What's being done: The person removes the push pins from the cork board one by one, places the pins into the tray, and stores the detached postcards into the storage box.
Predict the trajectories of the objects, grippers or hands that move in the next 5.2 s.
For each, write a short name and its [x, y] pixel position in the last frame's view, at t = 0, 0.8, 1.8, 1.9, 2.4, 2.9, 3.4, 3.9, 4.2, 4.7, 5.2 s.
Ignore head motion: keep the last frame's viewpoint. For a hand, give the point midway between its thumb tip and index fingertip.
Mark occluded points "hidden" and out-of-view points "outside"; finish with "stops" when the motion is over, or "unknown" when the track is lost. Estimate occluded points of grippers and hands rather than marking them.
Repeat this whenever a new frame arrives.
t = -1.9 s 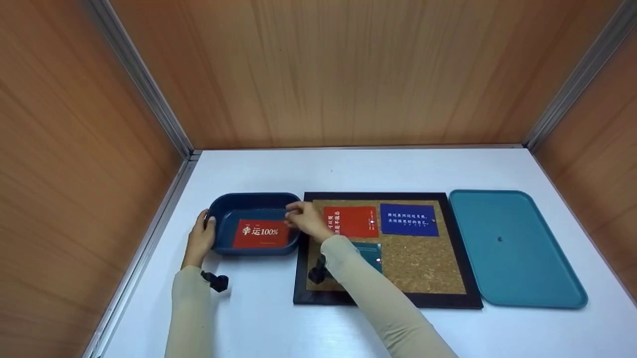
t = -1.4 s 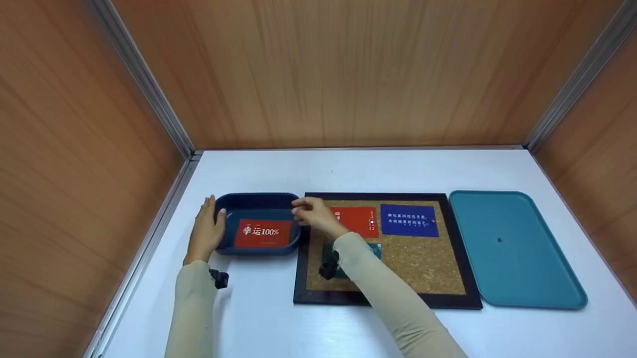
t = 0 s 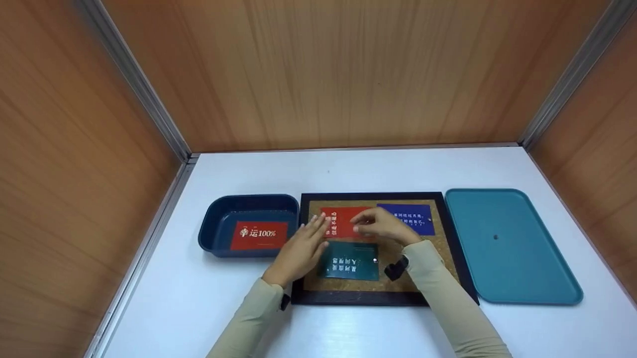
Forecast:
left hand: [325, 231] [346, 255] [350, 263] stops
right hand: [347, 227] [367, 247] [372, 259] stops

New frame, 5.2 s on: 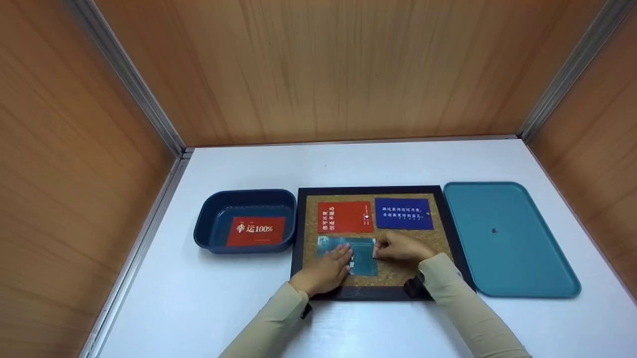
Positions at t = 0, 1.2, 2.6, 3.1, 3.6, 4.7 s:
silver push pin: [374, 256] [377, 253] [432, 230] [456, 226] [474, 225] [500, 227]
right hand: [371, 258] [374, 254] [430, 231] [452, 226] [472, 225] [496, 231]

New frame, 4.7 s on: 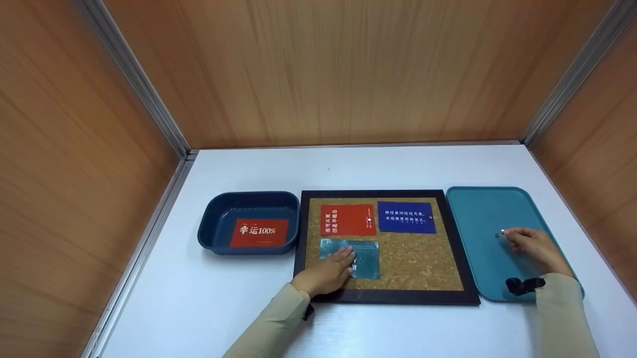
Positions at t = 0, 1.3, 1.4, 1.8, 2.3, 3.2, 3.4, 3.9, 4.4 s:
right hand: [499, 235] [500, 239] [500, 240] [498, 241] [498, 241] [501, 238] [503, 235] [499, 220] [468, 212]

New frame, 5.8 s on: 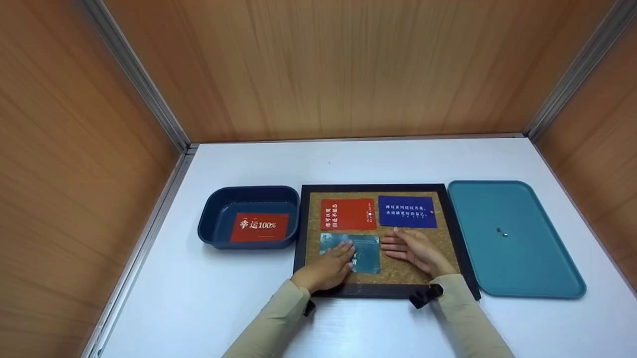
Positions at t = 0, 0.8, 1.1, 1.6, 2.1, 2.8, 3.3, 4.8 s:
right hand: [385, 232] [381, 235] [381, 235] [377, 237] [372, 242] [371, 249] stops

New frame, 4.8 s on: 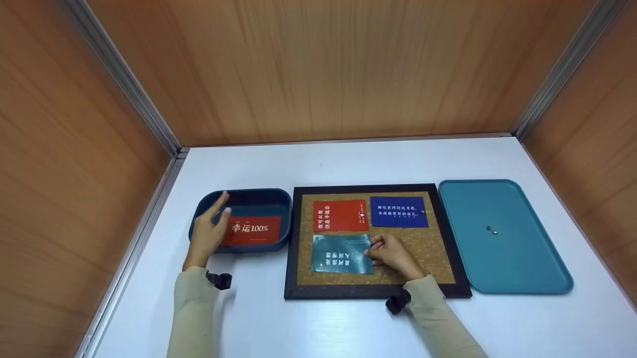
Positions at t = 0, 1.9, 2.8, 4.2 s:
teal postcard with white text: [342, 254] hidden [339, 249] [301, 216]
left hand: [223, 200] [189, 219] stops

